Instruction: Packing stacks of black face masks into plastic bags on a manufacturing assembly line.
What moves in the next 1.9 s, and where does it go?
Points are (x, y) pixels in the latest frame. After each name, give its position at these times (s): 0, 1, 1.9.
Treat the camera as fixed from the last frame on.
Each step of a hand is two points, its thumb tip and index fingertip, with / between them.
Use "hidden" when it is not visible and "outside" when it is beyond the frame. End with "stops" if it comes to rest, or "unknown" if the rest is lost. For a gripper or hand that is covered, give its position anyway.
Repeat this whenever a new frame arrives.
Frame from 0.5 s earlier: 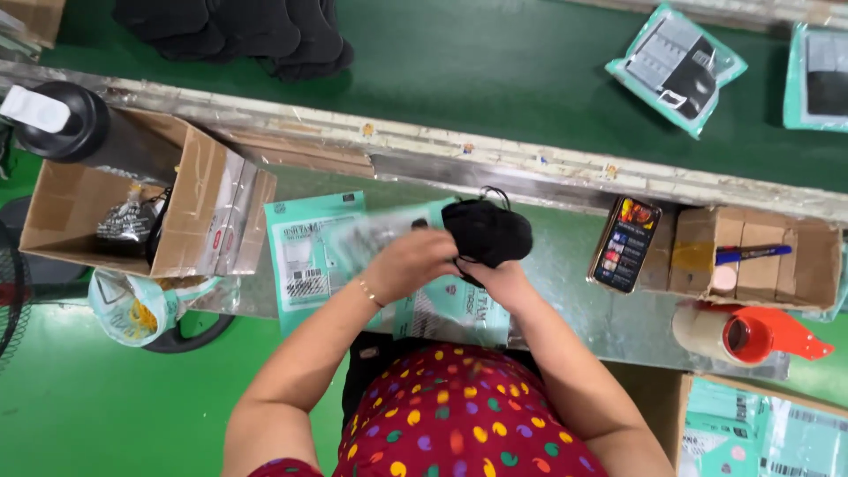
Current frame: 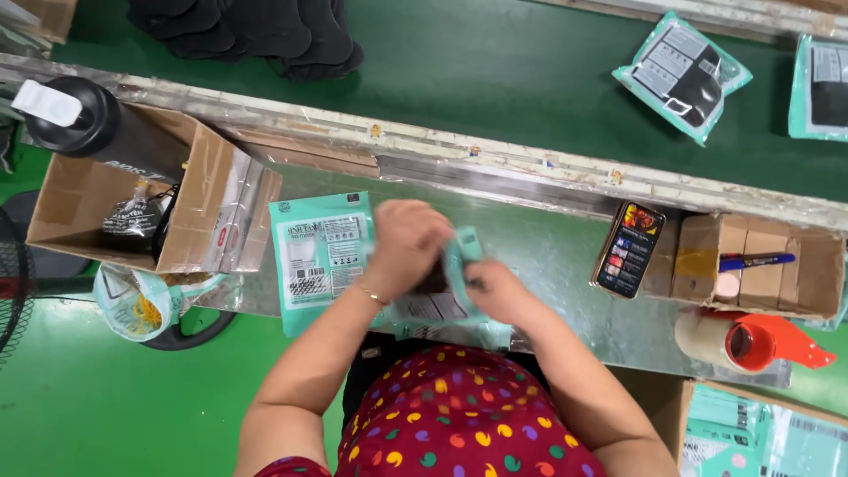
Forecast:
stack of black face masks: (431, 276) (440, 275) (587, 74)
teal plastic mask bag: (441, 281) (447, 277) (585, 62)
stack of black face masks: (297, 32) (297, 32) (350, 51)
left hand: (450, 233)/(447, 234) (443, 240)/(436, 236) (356, 100)/(356, 91)
right hand: (462, 289)/(461, 284) (476, 259)/(492, 259) (502, 258)/(517, 225)

